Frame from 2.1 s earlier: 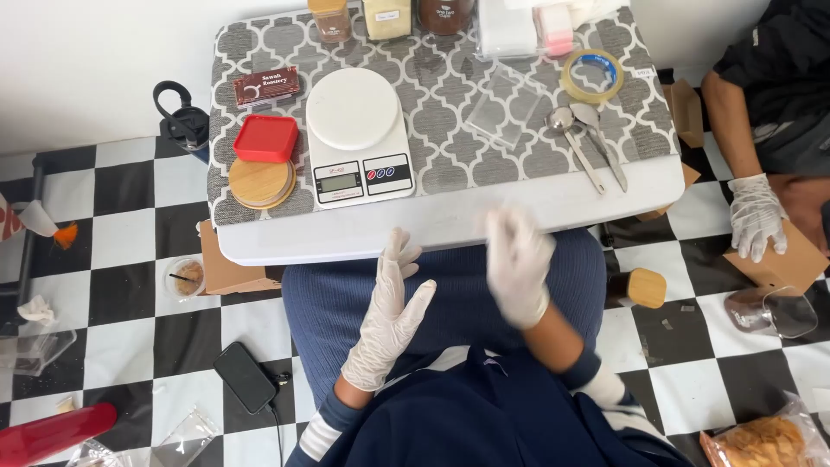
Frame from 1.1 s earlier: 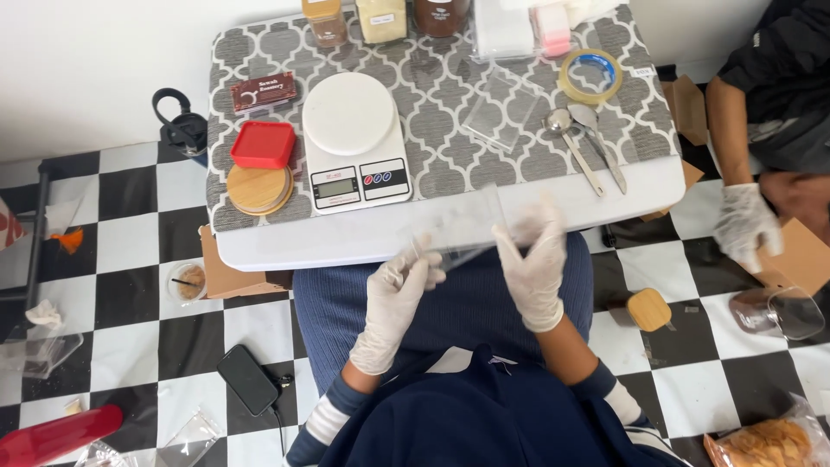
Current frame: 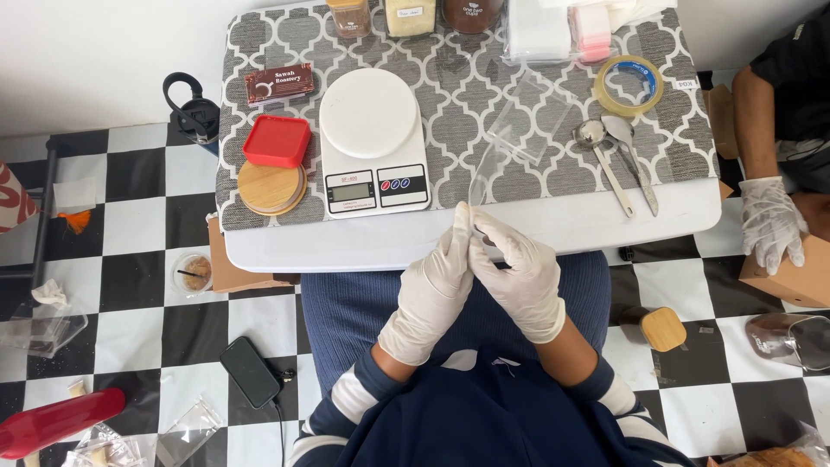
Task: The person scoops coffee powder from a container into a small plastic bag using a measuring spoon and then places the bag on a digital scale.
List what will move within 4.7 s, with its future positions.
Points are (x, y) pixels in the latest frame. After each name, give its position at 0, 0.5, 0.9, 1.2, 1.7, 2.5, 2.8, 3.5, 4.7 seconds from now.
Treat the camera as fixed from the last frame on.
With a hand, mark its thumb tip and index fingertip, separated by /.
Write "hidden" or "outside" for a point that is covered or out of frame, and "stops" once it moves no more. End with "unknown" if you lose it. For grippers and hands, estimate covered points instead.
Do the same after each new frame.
small clear plastic bag: (480, 192) (490, 250) (487, 237) (496, 233) (484, 218) (480, 230) (484, 225) (491, 238) (457, 229)
left hand: (467, 253)/(464, 212) (507, 296)/(490, 209) (503, 247)/(486, 202) (460, 241)/(441, 226) (494, 268)/(448, 155) (506, 244)/(488, 199) (514, 247)/(493, 210) (496, 238)/(500, 208) (407, 217)/(389, 206)
right hand: (475, 237)/(474, 218) (499, 244)/(488, 237) (522, 232)/(511, 218) (534, 218)/(518, 207) (523, 208)/(516, 194) (493, 231)/(487, 209) (481, 248)/(473, 227) (481, 266)/(480, 235) (480, 269)/(486, 225)

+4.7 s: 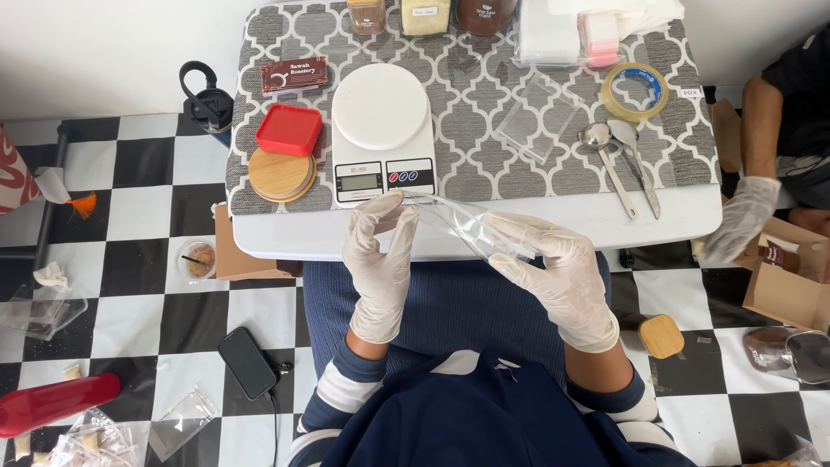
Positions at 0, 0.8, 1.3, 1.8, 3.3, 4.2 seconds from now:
left hand: (415, 211)/(398, 198) (420, 209)/(407, 206) (413, 209)/(404, 212) (404, 208)/(398, 214) (414, 212)/(413, 209) (402, 206)/(386, 192)

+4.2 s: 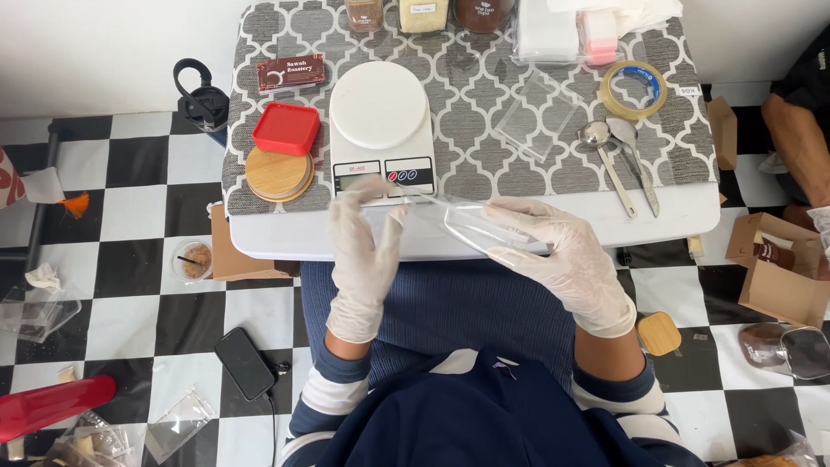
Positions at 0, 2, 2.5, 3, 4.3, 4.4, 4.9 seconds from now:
small clear plastic bag: (467, 222) (353, 269) (386, 273) (392, 278) (396, 274) (403, 271) (398, 262)
clear round jar of coffee powder: (482, 13) hidden (478, 60) (484, 65) (518, 81) stops
left hand: (401, 205)/(385, 191) (377, 282)/(359, 247) (412, 288)/(398, 260) (418, 293)/(402, 266) (419, 281)/(408, 260) (429, 280)/(414, 257) (436, 268)/(401, 232)

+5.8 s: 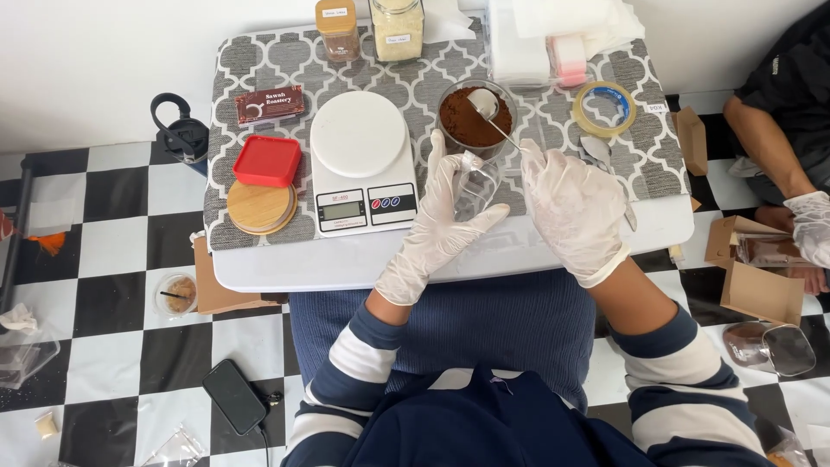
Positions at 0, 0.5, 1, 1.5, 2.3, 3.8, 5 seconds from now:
small clear plastic bag: (475, 185) (493, 184) (485, 181) (464, 158) (479, 105) (488, 92) (475, 92)
metal measuring spoon: (511, 137) (507, 142) (518, 131) (538, 104) (557, 83) (542, 77) (533, 71)
left hand: (506, 210)/(478, 169) (522, 209)/(494, 159) (520, 209)/(492, 164) (484, 176)/(457, 142) (496, 128)/(469, 63) (503, 111)/(472, 57) (479, 128)/(485, 18)
right hand: (547, 168)/(553, 152) (516, 180)/(539, 175) (551, 131)/(539, 139) (572, 111)/(565, 126) (594, 89)/(594, 113) (571, 74)/(566, 95) (577, 65)/(563, 80)

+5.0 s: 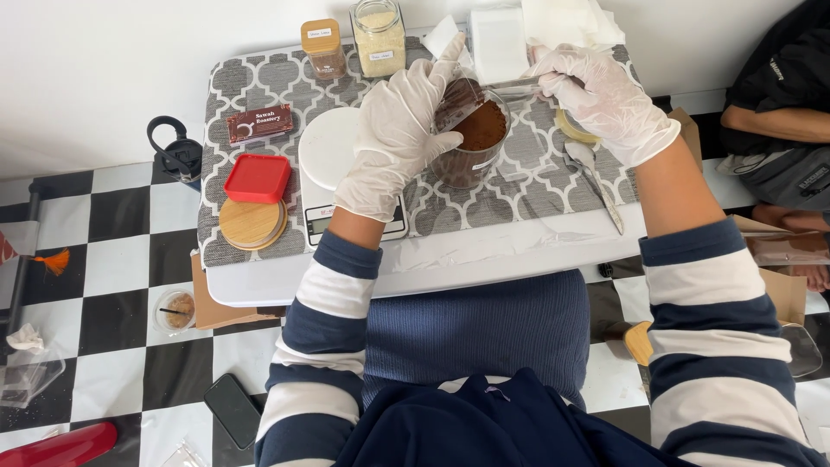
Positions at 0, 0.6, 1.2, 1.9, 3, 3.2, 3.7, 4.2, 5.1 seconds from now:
small clear plastic bag: (454, 106) (448, 106) (440, 110) (433, 115) (432, 116) (432, 115) (429, 114) (418, 151) (437, 172)
metal measuring spoon: (506, 86) (501, 81) (495, 80) (490, 84) (493, 90) (496, 89) (488, 79) (460, 130) (474, 169)
left hand: (461, 141)/(457, 37) (450, 141)/(424, 45) (445, 140)/(436, 78) (450, 145)/(432, 82) (433, 147)/(428, 88) (438, 145)/(431, 82) (442, 147)/(420, 91) (464, 159)/(392, 110) (481, 166)/(431, 139)
right hand: (550, 78)/(538, 93) (555, 67)/(517, 71) (550, 69)/(506, 74) (513, 82)/(552, 63) (521, 91)/(506, 85) (517, 94)/(507, 80) (519, 77)/(505, 70) (499, 110)/(470, 105) (507, 167)/(516, 167)

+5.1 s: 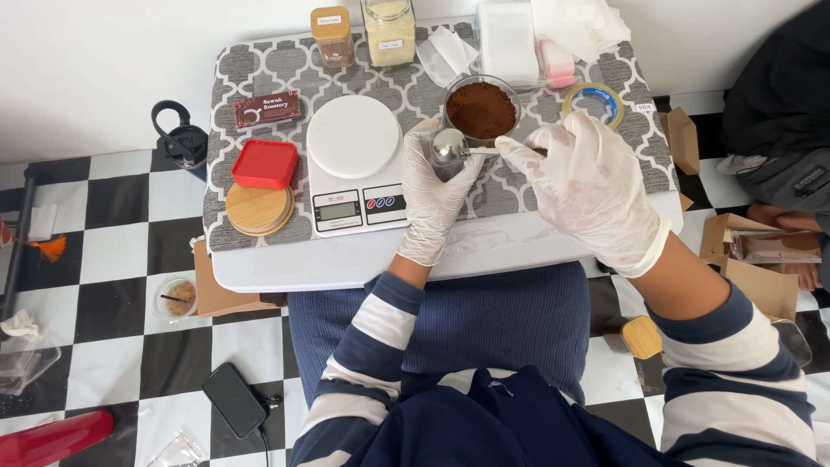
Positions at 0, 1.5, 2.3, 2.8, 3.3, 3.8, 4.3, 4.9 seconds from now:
small clear plastic bag: (447, 158) (450, 160) (453, 159) (448, 148) (444, 146) (469, 122) (478, 104) (472, 91)
metal measuring spoon: (490, 150) (489, 132) (522, 100) (527, 105) (514, 114) (539, 82) (542, 68) (520, 84)
left hand: (491, 153)/(442, 125) (485, 156)/(443, 133) (497, 167)/(423, 119) (483, 154)/(437, 120) (479, 153)/(432, 116) (501, 130)/(464, 105) (507, 109)/(461, 67) (502, 93)/(464, 74)
right hand: (524, 147)/(532, 149) (516, 139)/(506, 131) (572, 111)/(536, 100) (560, 115)/(552, 107) (540, 129)/(535, 124) (574, 100)/(569, 99) (599, 74)/(581, 76) (562, 78)/(556, 53)

